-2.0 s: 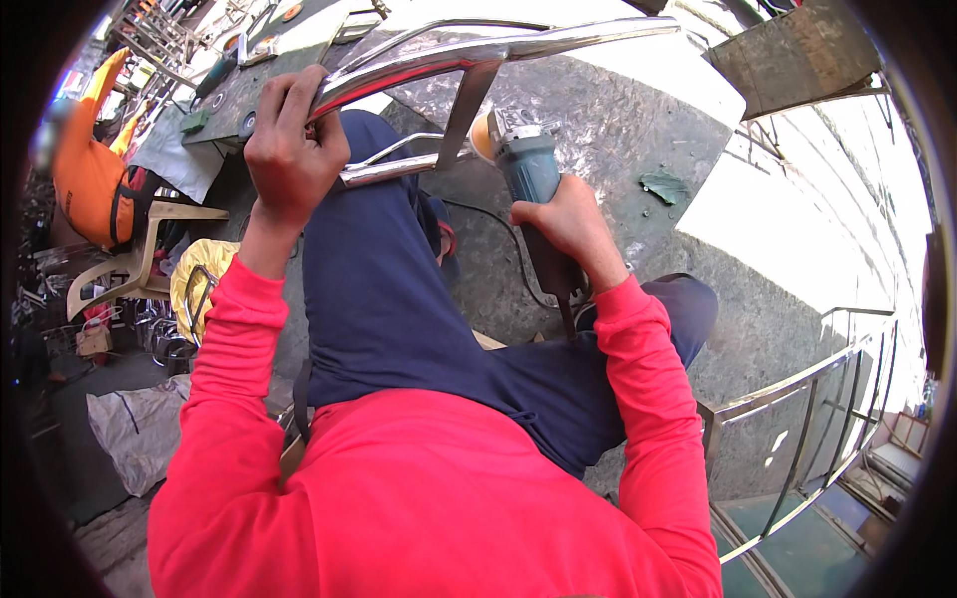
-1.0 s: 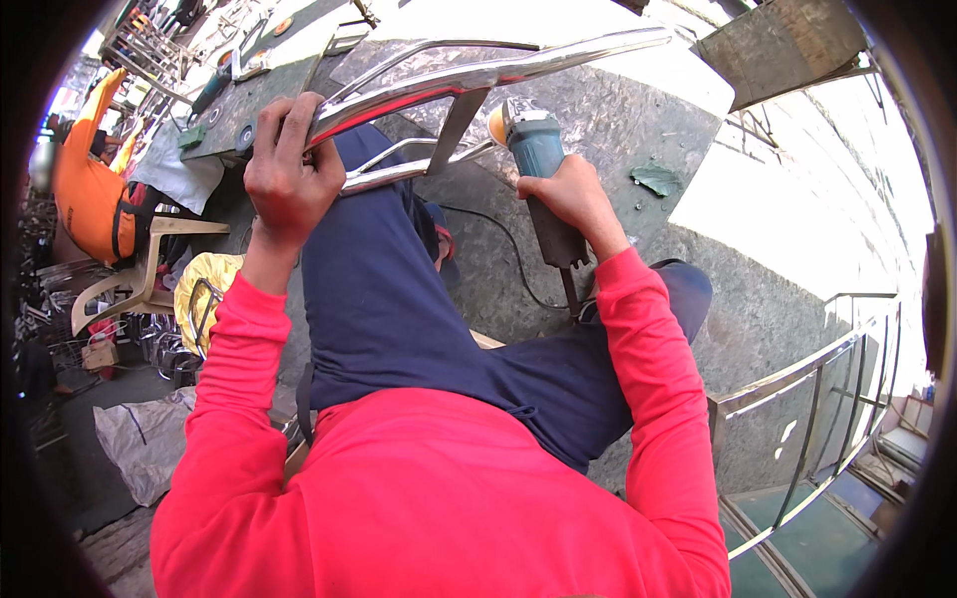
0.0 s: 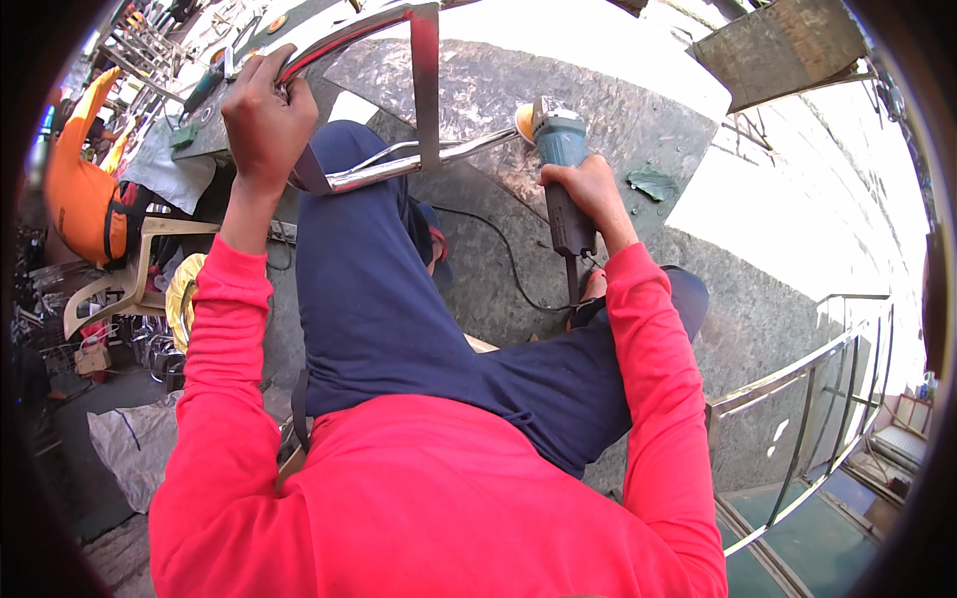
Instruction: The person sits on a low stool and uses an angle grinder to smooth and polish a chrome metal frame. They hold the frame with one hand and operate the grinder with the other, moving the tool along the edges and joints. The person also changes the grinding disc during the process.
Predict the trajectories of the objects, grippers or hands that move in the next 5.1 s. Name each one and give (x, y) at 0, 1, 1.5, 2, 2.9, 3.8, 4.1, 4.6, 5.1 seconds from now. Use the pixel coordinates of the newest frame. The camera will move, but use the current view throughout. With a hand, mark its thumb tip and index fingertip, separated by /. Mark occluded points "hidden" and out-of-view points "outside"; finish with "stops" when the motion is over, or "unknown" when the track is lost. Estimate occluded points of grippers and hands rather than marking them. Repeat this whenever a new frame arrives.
teal angle grinder with orange pad: (565, 172) (538, 167) (537, 170) (541, 169) (583, 182) (668, 238) (659, 238) (653, 233) (718, 238)
chrome tubular frame: (426, 90) (377, 82) (389, 91) (395, 91) (383, 92) (421, 95) stops
large green polishing compound chunk: (650, 184) (650, 184) (650, 184) (650, 184) (650, 184) (650, 184) (655, 188) (662, 195) (668, 202)
left hand: (288, 76)/(292, 46) (276, 79)/(270, 75) (296, 94)/(285, 98) (304, 97)/(294, 95) (304, 91)/(288, 96) (681, 289)/(650, 255) (678, 292)/(649, 255) (677, 281)/(643, 254) (652, 217)/(642, 196)
right hand: (542, 175)/(565, 187) (521, 176)/(539, 186) (517, 170)/(538, 180) (523, 174)/(544, 184) (565, 187)/(586, 199) (650, 243)/(668, 256) (641, 243)/(658, 257) (634, 238)/(650, 258) (704, 232)/(703, 242)

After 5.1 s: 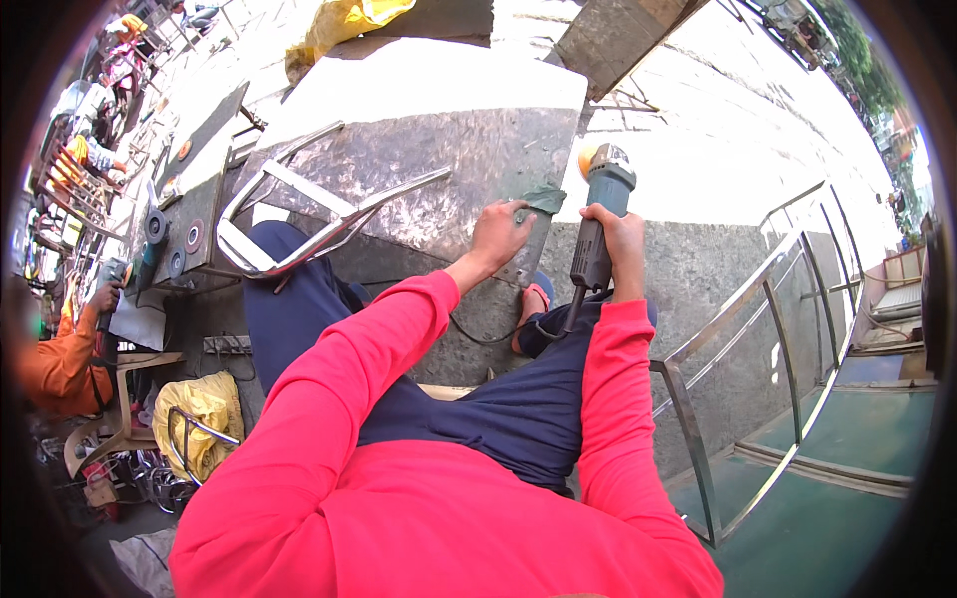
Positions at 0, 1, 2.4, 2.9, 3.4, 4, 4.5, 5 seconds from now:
teal angle grinder with orange pad: (604, 209) (592, 206) (585, 205) (569, 211) (538, 224) (533, 228) (530, 224) (557, 203)
large green polishing compound chunk: (543, 199) (543, 186) (534, 176) (522, 183) stops
left hand: (539, 219)/(525, 204) (549, 203)/(522, 182) (536, 192)/(516, 174) (552, 220)/(535, 218) (561, 250)/(531, 229) (561, 257)/(527, 238) (562, 255)/(523, 231) (479, 226)/(477, 233)
right hand: (587, 210)/(593, 220) (579, 205)/(586, 223) (571, 206)/(581, 222) (553, 211)/(568, 229) (521, 228)/(541, 242) (518, 234)/(540, 252) (517, 228)/(533, 248) (542, 208)/(546, 215)

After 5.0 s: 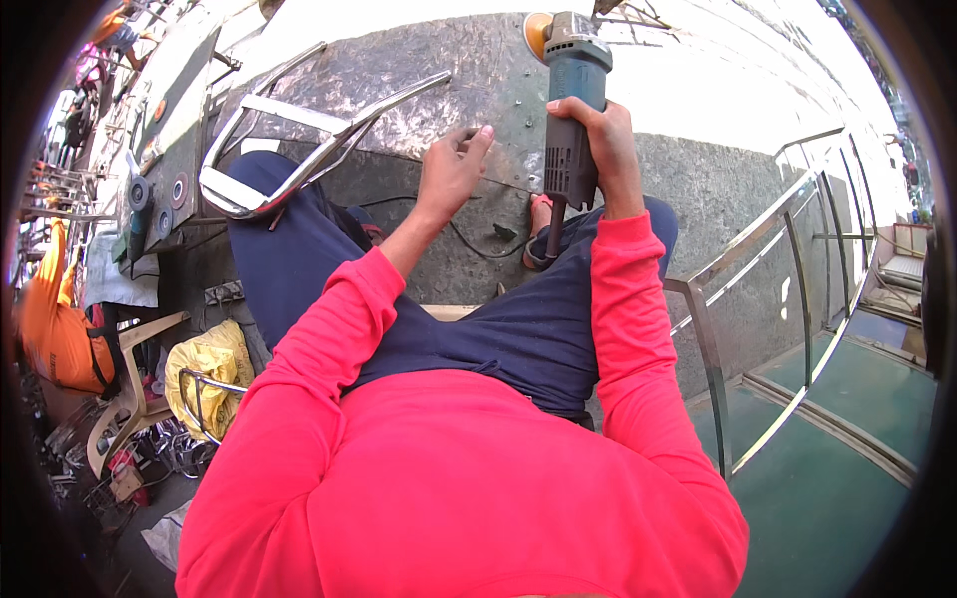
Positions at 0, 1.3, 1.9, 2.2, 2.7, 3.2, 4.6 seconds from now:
teal angle grinder with orange pad: (574, 105) (609, 110) (621, 114) (638, 125) (638, 125) (630, 121) (600, 130)
small green polishing compound piece: (504, 232) hidden hidden (517, 225) (504, 61) hidden hidden
left hand: (486, 131)/(483, 140) (498, 279)/(495, 276) (486, 270)/(486, 269) (500, 230)/(502, 217) (521, 78)/(502, 70) (536, 104)/(521, 72) (532, 107)/(521, 102)
right hand: (557, 109)/(561, 117) (603, 107)/(608, 126) (613, 108)/(615, 123) (631, 119)/(628, 134) (631, 118)/(626, 129) (622, 113)/(619, 129) (587, 132)/(607, 145)

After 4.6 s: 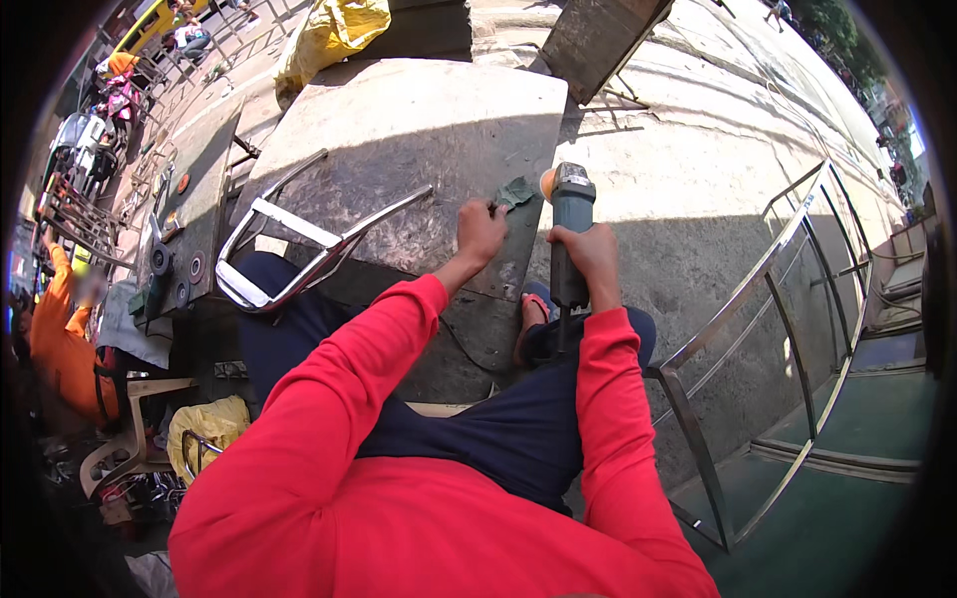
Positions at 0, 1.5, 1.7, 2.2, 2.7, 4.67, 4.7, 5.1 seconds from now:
teal angle grinder with orange pad: (570, 232) (573, 233) (570, 231) (573, 233) (549, 233) (471, 234) (469, 236) (457, 233)
left hand: (508, 215)/(500, 211) (456, 287)/(404, 257) (454, 295)/(417, 266) (477, 311)/(456, 318) (563, 253)/(545, 249) (486, 315)/(474, 315) (486, 315)/(473, 315) (479, 308)/(467, 315)
right hand: (556, 236)/(578, 245) (557, 233)/(575, 245) (554, 232)/(574, 246) (558, 232)/(577, 247) (540, 242)/(567, 244) (460, 220)/(465, 220) (459, 221)/(464, 222) (446, 222)/(451, 229)

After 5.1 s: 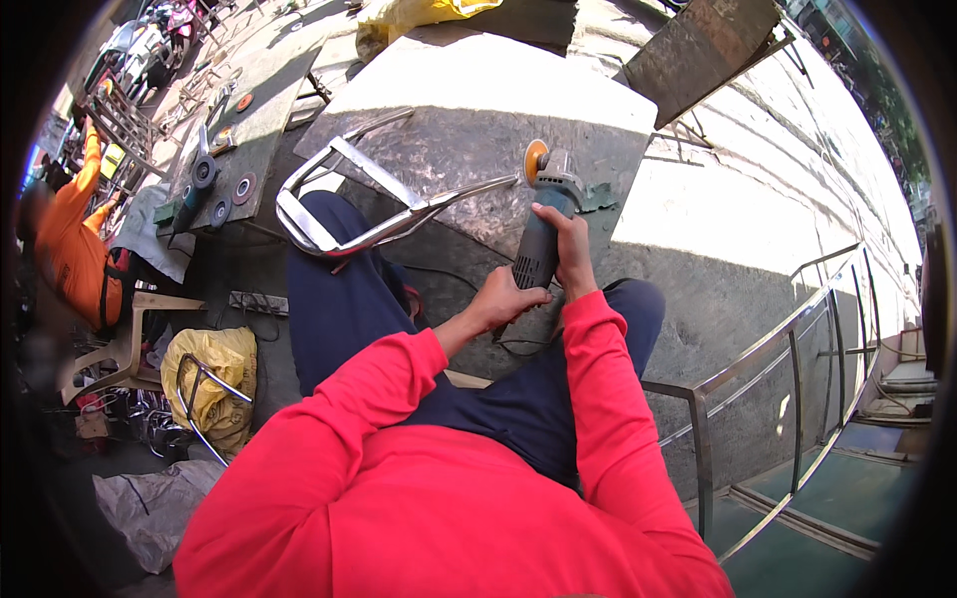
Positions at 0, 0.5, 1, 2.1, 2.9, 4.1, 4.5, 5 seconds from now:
teal angle grinder with orange pad: (546, 220) (545, 224) (530, 227) (510, 232) (511, 226) (531, 218) stops
chrome tubular frame: (377, 172) (377, 172) (370, 177) (365, 174) (382, 142) (411, 174) (418, 185) (425, 189)
left hand: (549, 296)/(534, 300) (312, 181)/(298, 180) (303, 174)/(278, 187) (282, 187)/(274, 183) (290, 116)/(288, 91) (293, 170)/(305, 140) (297, 184)/(309, 156) (304, 192)/(314, 165)
right hand: (539, 206)/(539, 215) (530, 217)/(542, 227) (514, 225)/(532, 229) (495, 230)/(512, 233) (494, 223)/(516, 229) (507, 213)/(533, 220) stops

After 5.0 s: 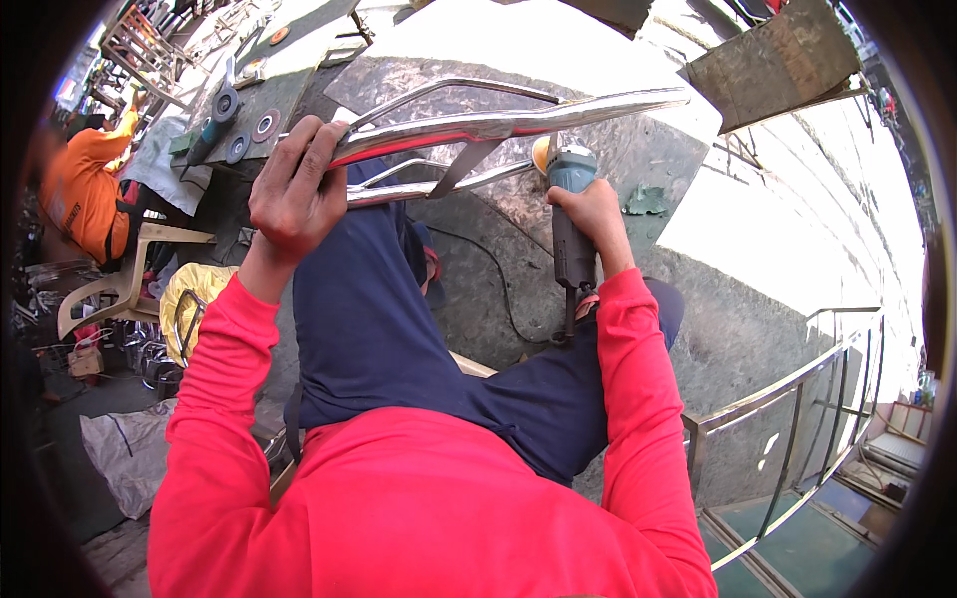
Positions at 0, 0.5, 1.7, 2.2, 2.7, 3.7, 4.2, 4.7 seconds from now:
teal angle grinder with orange pad: (573, 205) (565, 206) (551, 197) stops
chrome tubular frame: (467, 158) (467, 156) (406, 92) (404, 92) (399, 97) (394, 104) stops
left hand: (324, 147)/(338, 118) (329, 140)/(340, 112) (304, 69)/(303, 52) (301, 77)/(299, 65) (298, 89)/(293, 82) (302, 98)/(292, 97) stops
right hand: (546, 196)/(571, 205) (540, 198)/(567, 207) (530, 192)/(550, 206) (523, 190)/(547, 203) (526, 185)/(546, 202) (529, 183)/(549, 198) (532, 179)/(550, 196) (535, 176)/(551, 194)

